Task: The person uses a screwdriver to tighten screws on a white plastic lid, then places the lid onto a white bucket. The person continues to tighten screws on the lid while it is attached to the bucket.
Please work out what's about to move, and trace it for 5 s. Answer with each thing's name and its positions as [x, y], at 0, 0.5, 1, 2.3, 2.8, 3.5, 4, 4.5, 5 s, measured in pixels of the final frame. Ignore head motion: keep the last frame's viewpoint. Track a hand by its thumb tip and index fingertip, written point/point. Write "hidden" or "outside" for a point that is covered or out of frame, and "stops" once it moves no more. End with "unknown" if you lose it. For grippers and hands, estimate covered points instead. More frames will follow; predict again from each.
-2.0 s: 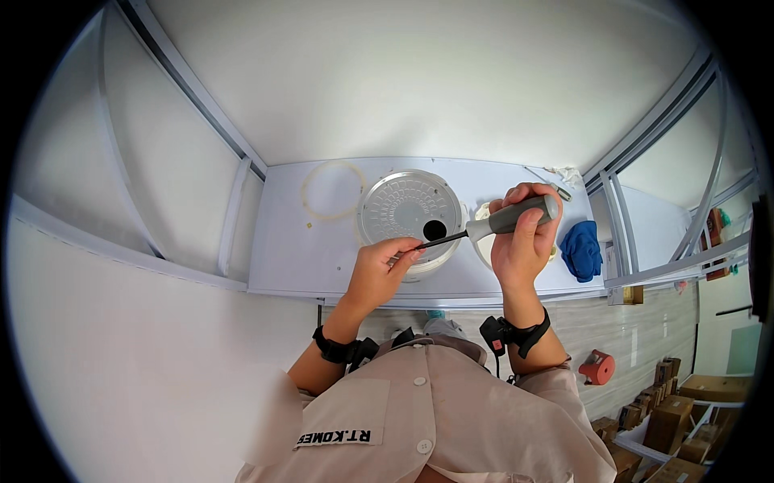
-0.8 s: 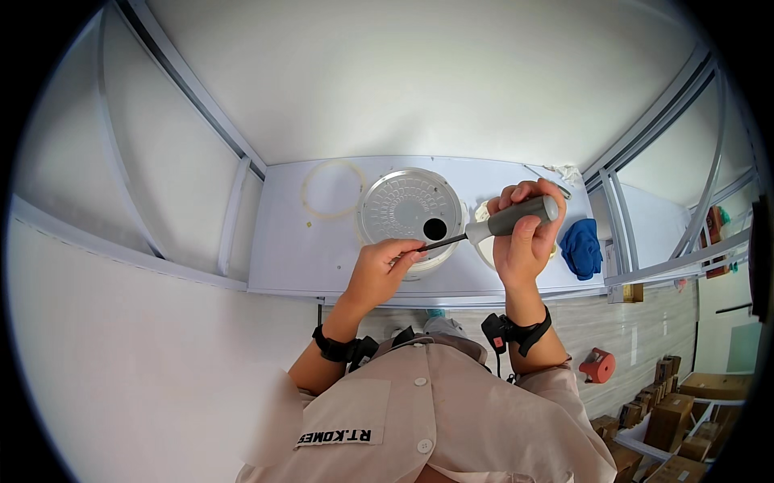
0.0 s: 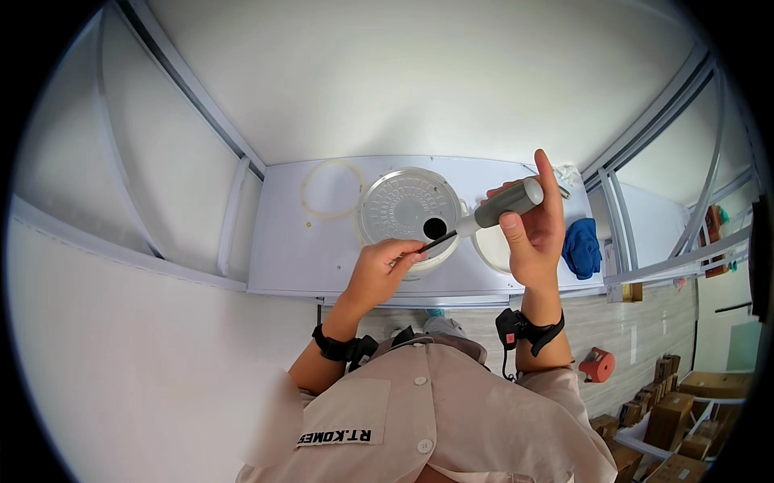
grey-handled screwdriver: [486, 215] [487, 215] [483, 221] [459, 224] [454, 225] [456, 226] [464, 228] [451, 236] [452, 230]
right hand: [502, 215]/[533, 153] [483, 219]/[526, 158] [475, 227]/[514, 164] [447, 233]/[471, 166] [448, 237]/[454, 186] [452, 233]/[461, 189] [470, 236]/[469, 193] [443, 259]/[443, 210] [443, 259]/[449, 199]

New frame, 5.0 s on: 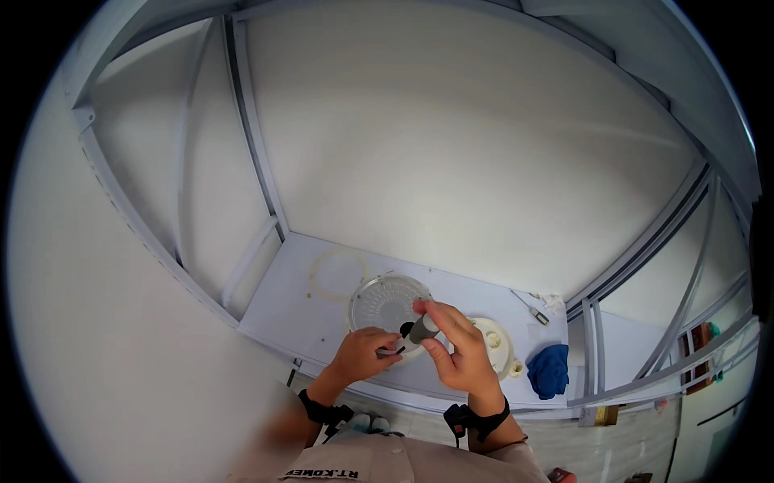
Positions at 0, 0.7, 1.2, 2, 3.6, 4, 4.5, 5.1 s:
grey-handled screwdriver: [418, 331] [416, 333] [417, 332] [417, 330] [431, 335] [429, 345] [423, 349] [469, 352]
left hand: [399, 358]/[398, 339] [398, 357]/[400, 340] [397, 359]/[400, 341] [398, 358]/[401, 342] [388, 359]/[388, 354] [382, 355]/[380, 352] [364, 339]/[365, 335] [407, 338]/[406, 334]
right hand: [406, 352]/[422, 306] [412, 336]/[420, 303] [399, 340]/[424, 299] [404, 343]/[416, 309] [430, 340]/[425, 321] [418, 357]/[421, 333] [408, 355]/[413, 339] [455, 344]/[462, 336]

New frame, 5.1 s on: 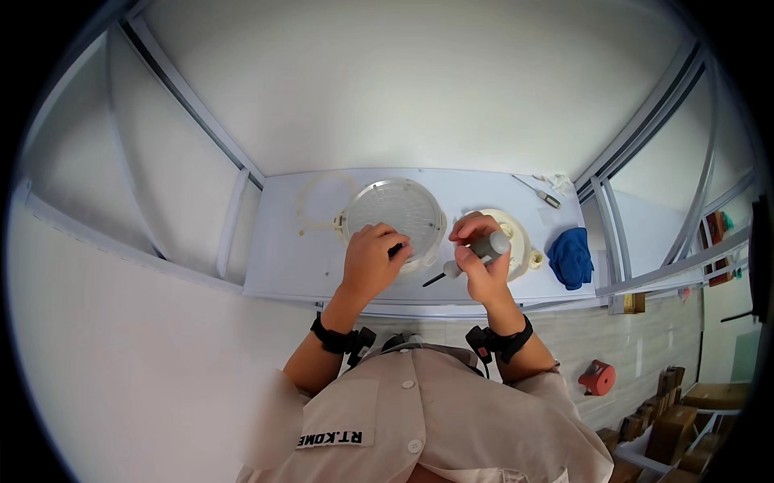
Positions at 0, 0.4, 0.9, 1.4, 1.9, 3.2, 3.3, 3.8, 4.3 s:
grey-handled screwdriver: [476, 251] [482, 246] [484, 237] [477, 239] [477, 235] [444, 221] [444, 221] [429, 239] [429, 237]
left hand: [408, 249]/[406, 245] [410, 248]/[408, 243] [401, 252]/[405, 242] [400, 254]/[401, 246] [403, 256]/[404, 246] [411, 270]/[408, 250] stops
right hand: [458, 245]/[464, 234] [473, 242]/[488, 223] [491, 234]/[500, 215] [485, 235]/[493, 216] [481, 231]/[491, 211] [435, 234]/[457, 183] [433, 234]/[455, 183] [415, 252]/[427, 204] [411, 245]/[423, 200]

